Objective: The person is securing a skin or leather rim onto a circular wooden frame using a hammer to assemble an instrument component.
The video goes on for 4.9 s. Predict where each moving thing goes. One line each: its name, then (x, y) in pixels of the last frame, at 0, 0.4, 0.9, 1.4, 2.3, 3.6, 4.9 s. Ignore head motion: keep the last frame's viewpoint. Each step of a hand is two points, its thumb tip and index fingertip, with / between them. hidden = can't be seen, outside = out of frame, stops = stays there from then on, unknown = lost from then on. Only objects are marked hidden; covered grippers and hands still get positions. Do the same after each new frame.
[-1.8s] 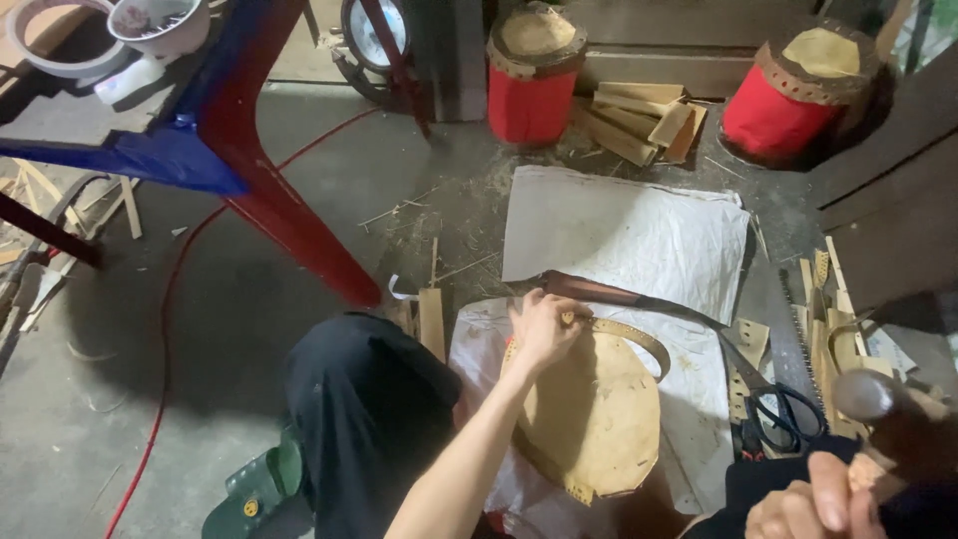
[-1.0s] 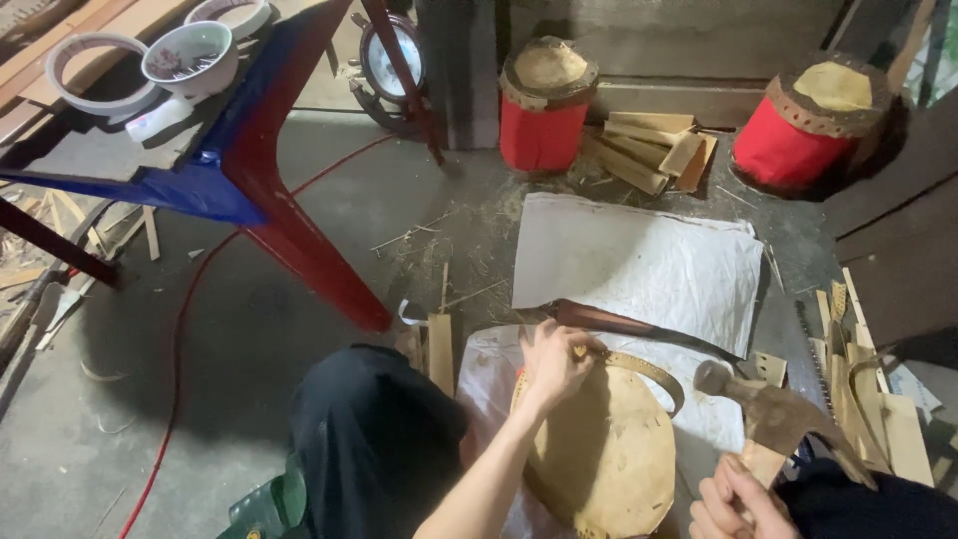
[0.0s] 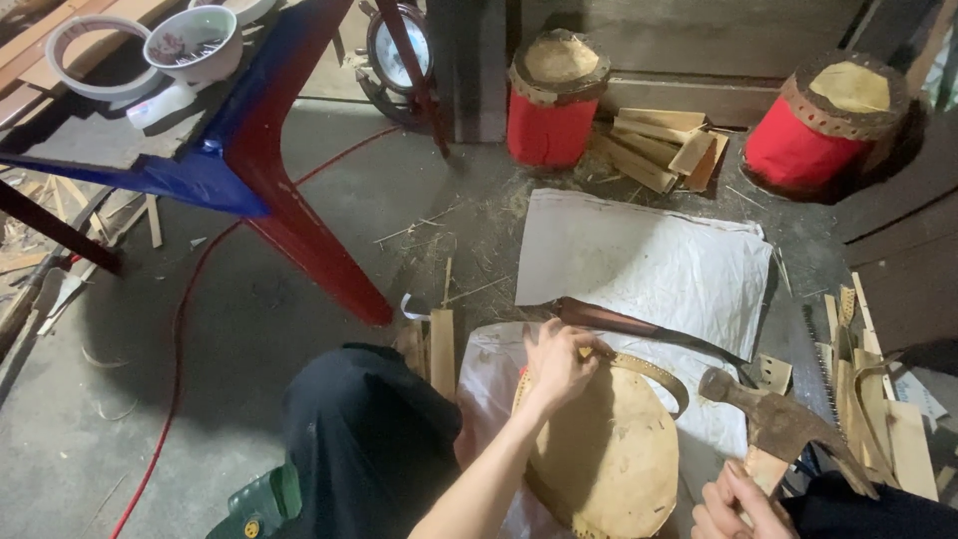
claw hammer with wooden handle: (772, 449) (773, 449) (772, 451) (767, 449) (703, 436) (678, 426) (667, 408)
right hand: (731, 466)/(734, 505) (731, 467)/(736, 507) (730, 466)/(744, 515) (724, 464)/(738, 511) (667, 461)/(662, 465) (658, 505)/(658, 456) (652, 471)/(680, 422)

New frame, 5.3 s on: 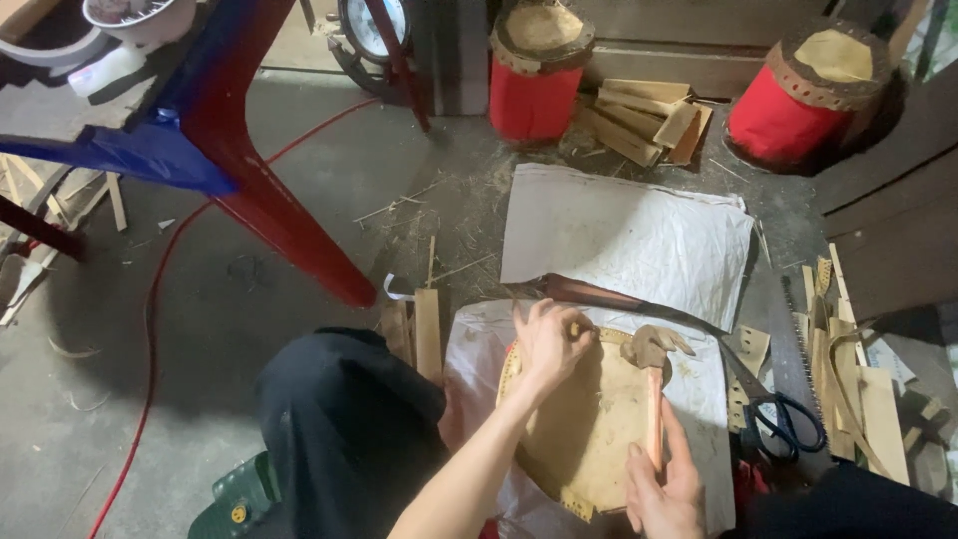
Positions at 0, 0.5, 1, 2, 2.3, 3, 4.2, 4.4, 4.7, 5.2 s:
claw hammer with wooden handle: (654, 385) (615, 358) (618, 359) (640, 358) (642, 359) (644, 363) (661, 368) (671, 372) (679, 374) (621, 348)
right hand: (634, 446)/(665, 397) (607, 417)/(629, 369) (610, 418)/(631, 372) (622, 424)/(650, 376) (623, 425)/(654, 377) (625, 427)/(658, 380) (643, 435)/(675, 384) (650, 438)/(682, 386) (656, 443)/(689, 388) (612, 414)/(633, 365)

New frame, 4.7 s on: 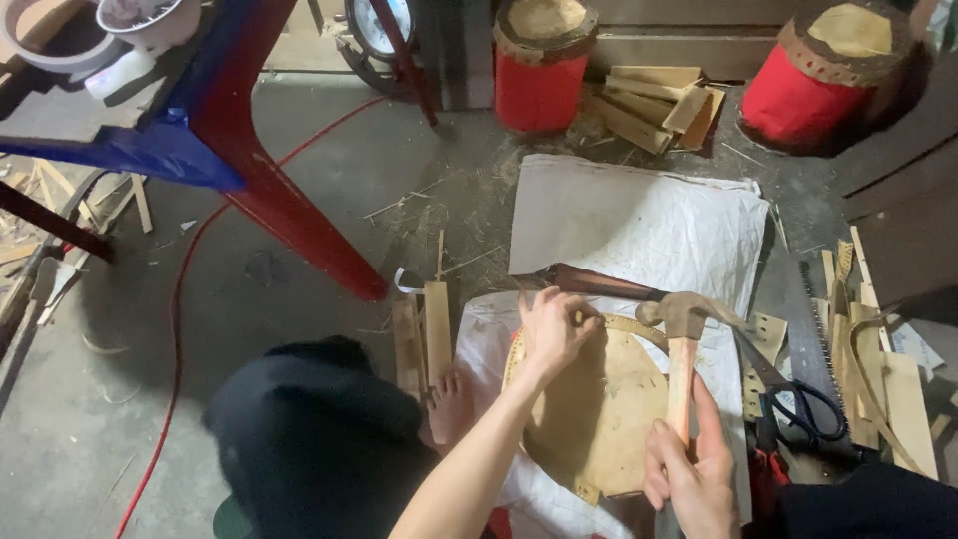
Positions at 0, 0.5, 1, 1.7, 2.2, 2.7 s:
claw hammer with wooden handle: (681, 356) (623, 333) (623, 332) (622, 341) (618, 346) (630, 351)
right hand: (658, 425)/(692, 370) (614, 398)/(635, 349) (620, 390)/(637, 350) (623, 397)/(639, 358) (618, 407)/(632, 360) (626, 408)/(638, 366)

